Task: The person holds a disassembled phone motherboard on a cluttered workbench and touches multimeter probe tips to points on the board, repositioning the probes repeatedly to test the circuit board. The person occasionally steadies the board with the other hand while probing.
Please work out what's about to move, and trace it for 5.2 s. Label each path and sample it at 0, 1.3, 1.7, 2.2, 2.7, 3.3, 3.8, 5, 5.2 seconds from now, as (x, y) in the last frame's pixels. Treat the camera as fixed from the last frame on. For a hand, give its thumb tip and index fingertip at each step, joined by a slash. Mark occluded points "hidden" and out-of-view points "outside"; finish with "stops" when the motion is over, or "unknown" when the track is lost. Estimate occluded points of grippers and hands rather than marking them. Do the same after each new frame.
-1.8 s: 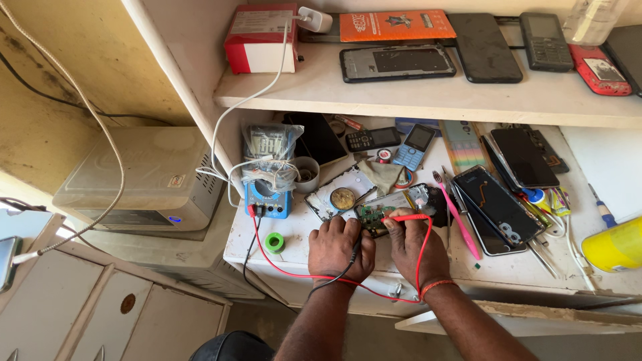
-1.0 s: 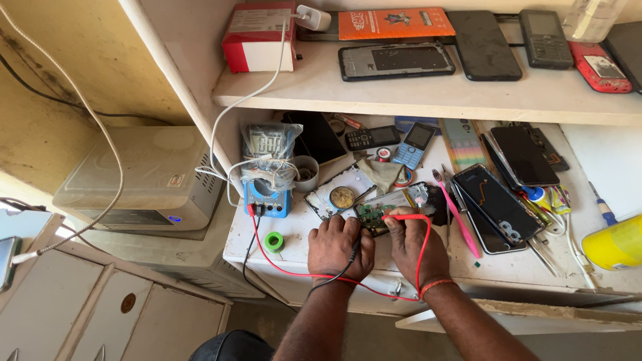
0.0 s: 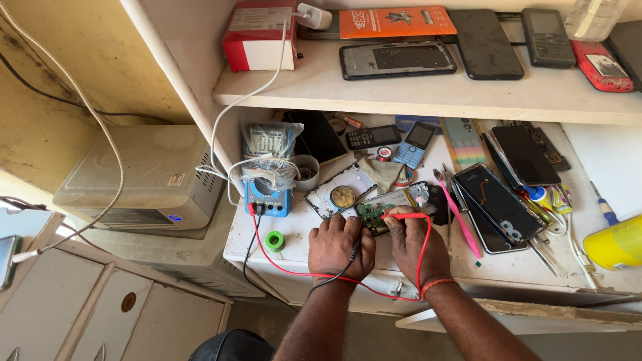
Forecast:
red multimeter probe: (405, 216) (404, 215) (403, 216) (403, 217) (398, 218) (400, 217) (400, 218) (409, 223) (385, 290)
right hand: (387, 220)/(394, 213) (388, 219)/(395, 213) (387, 219)/(394, 213) (388, 221)/(393, 213) (385, 222)/(389, 213) (386, 221)/(390, 213) (386, 220)/(390, 213) (397, 225)/(397, 215) (394, 264)/(391, 249)

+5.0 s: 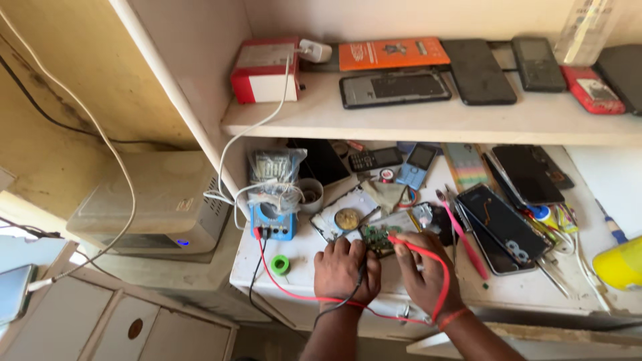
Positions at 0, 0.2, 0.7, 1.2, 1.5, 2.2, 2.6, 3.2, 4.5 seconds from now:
red multimeter probe: (411, 247) (389, 316) hidden hidden hidden hidden (443, 253) (413, 255) (421, 233)
right hand: (400, 249)/(400, 239) (397, 290)/(394, 273) (370, 330)/(357, 303) outside/(364, 325) outside/(368, 333) outside/(410, 316) (464, 237)/(431, 232) (404, 248)/(403, 234) (409, 233)/(408, 235)

